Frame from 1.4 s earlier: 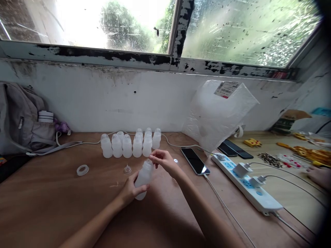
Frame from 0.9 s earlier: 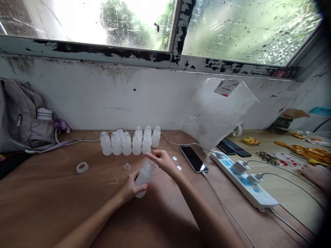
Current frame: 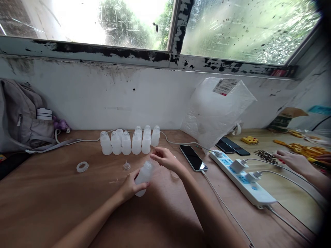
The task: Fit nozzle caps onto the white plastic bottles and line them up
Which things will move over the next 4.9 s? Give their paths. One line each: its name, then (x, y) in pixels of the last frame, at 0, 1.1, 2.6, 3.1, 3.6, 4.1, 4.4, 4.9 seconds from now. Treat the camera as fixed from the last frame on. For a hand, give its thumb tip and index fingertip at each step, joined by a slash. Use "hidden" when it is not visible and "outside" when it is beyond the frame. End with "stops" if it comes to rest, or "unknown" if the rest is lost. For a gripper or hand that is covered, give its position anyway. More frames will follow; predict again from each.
white plastic bottle: (142, 180) (142, 183) (137, 176) (138, 176) (137, 176) (133, 166) (128, 161) (127, 163)
screw collar with clear nozzle: (149, 163) (148, 160) (139, 159) (140, 159) (139, 160) (144, 155) (141, 152) (141, 156)
clear dome cap: (175, 174) (175, 174) (169, 171) (162, 168) (162, 168) (156, 147) (152, 150) (147, 153)
left hand: (149, 183)/(149, 173) (151, 183)/(150, 179) (146, 175)/(141, 175) (146, 173)/(142, 173) (142, 169)/(141, 169) (137, 164)/(136, 157) (132, 160)/(131, 153) (131, 160)/(133, 156)
right hand: (150, 156)/(156, 159) (139, 160)/(139, 161) (167, 166)/(171, 168) (159, 160)/(170, 169) (159, 166)/(161, 162) (162, 147)/(159, 140) (158, 154)/(155, 144) (156, 152)/(153, 149)

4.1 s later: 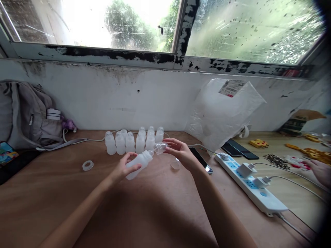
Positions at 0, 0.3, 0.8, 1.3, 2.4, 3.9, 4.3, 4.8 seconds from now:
white plastic bottle: (137, 166) (132, 161) (130, 163) (133, 171) (139, 175) (141, 147) (131, 118) (134, 133)
screw collar with clear nozzle: (148, 156) (145, 153) (145, 156) (152, 170) (153, 172) (134, 133) (128, 107) hidden
clear dome cap: (160, 148) (156, 151) (150, 154) (157, 170) (157, 171) (134, 131) (128, 105) hidden
left hand: (141, 164)/(140, 157) (136, 160)/(135, 153) (135, 160)/(137, 156) (139, 172)/(142, 165) (143, 181)/(146, 173) (141, 136)/(136, 126) (132, 107)/(129, 103) (138, 130)/(136, 126)
right hand: (166, 148)/(163, 141) (162, 155)/(159, 145) (160, 153)/(157, 150) (155, 148)/(147, 162) (149, 153)/(149, 168) (155, 155)/(149, 159) (145, 164)/(145, 166) (144, 164)/(144, 167)

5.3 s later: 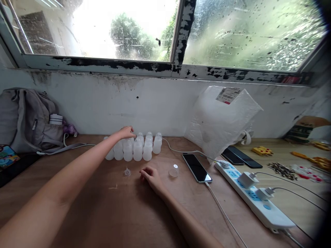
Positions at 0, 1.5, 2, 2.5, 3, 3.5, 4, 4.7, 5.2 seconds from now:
white screw collar ring: hidden (99, 169) (122, 170) (123, 173) (129, 177) (132, 174) stops
clear silicone nozzle: (127, 172) (126, 173) (128, 173) (131, 174) (134, 175) (136, 173) (134, 173) (135, 174) (136, 175)
left hand: (136, 137)/(134, 132) (105, 169)/(104, 162) (129, 173)/(129, 167) (129, 171)/(129, 168) (130, 169)/(132, 169) (133, 176)/(135, 171) (133, 176)/(135, 171) (134, 177)/(136, 173) (134, 172)/(136, 173)
right hand: (141, 171)/(141, 173) (127, 189)/(124, 176) (129, 188)/(128, 179) (131, 183)/(130, 179) (136, 175)/(134, 174) (138, 172)/(138, 173) (137, 176)/(136, 172) (136, 177)/(136, 174) (137, 172)/(136, 174)

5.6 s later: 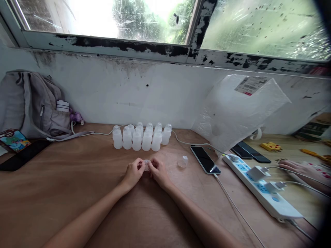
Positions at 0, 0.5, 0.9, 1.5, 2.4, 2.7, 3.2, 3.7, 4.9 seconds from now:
white plastic bottle: (131, 130) (131, 130) (131, 130) (131, 130) (131, 130) (131, 130) (131, 130) (131, 130) (135, 158)
clear silicone nozzle: (146, 165) (146, 166) (146, 165) (146, 162) (148, 166) (149, 166) (149, 169) (149, 168) (151, 160)
left hand: (145, 163)/(146, 166) (146, 163)/(144, 165) (145, 165)/(145, 164) (144, 160)/(143, 159) (147, 165)/(146, 166) (146, 165)/(146, 163) (129, 118)/(129, 118) (135, 130)/(132, 127) (137, 154)/(137, 142)
right hand: (148, 162)/(149, 167) (148, 163)/(147, 165) (148, 165)/(148, 165) (152, 157)/(149, 156) (150, 159)/(150, 165) (151, 159)/(151, 165) (150, 159)/(153, 167) (150, 159)/(153, 166) (154, 156)/(154, 160)

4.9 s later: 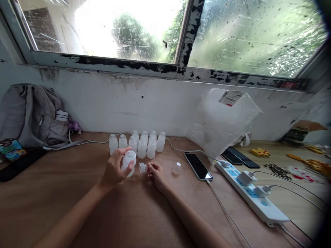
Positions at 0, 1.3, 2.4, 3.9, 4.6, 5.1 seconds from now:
white plastic bottle: (128, 164) (135, 170) (135, 175) (146, 187) (148, 185) (140, 178)
white screw collar ring: (142, 167) (147, 162) (147, 166) (152, 167) (155, 167) (150, 173)
clear silicone nozzle: (146, 167) (151, 160) (151, 164) (154, 163) (156, 163) (154, 171)
left hand: (131, 160)/(131, 149) (140, 173)/(137, 167) (141, 175)/(139, 171) (151, 189)/(153, 185) (156, 190)/(155, 185) (145, 183)/(141, 174)
right hand: (149, 163)/(148, 167) (155, 155)/(153, 159) (151, 157)/(155, 163) (145, 168)/(144, 166) (146, 166)/(143, 158) (176, 169)/(175, 163)

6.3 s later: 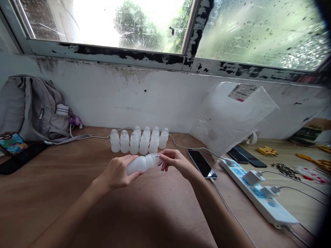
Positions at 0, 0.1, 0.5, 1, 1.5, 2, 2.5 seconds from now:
white plastic bottle: (136, 167) (136, 167) (134, 168) (141, 178) (143, 179) (133, 140) (127, 123)
clear dome cap: (156, 160) (155, 160) (153, 161) (143, 167) (144, 165) (126, 122) (125, 111)
white screw collar ring: (150, 161) (150, 162) (148, 163) (142, 171) (143, 169) (128, 127) (126, 116)
left hand: (141, 172)/(141, 159) (141, 174)/(140, 160) (138, 174)/(138, 161) (149, 181)/(147, 171) (149, 174)/(148, 161) (136, 130)/(132, 117) (129, 115)/(126, 110)
right hand: (160, 155)/(158, 160) (160, 156)/(159, 161) (157, 156)/(157, 161) (141, 166)/(140, 162) (142, 165)/(146, 162) (155, 158)/(153, 161) (152, 161)/(150, 165)

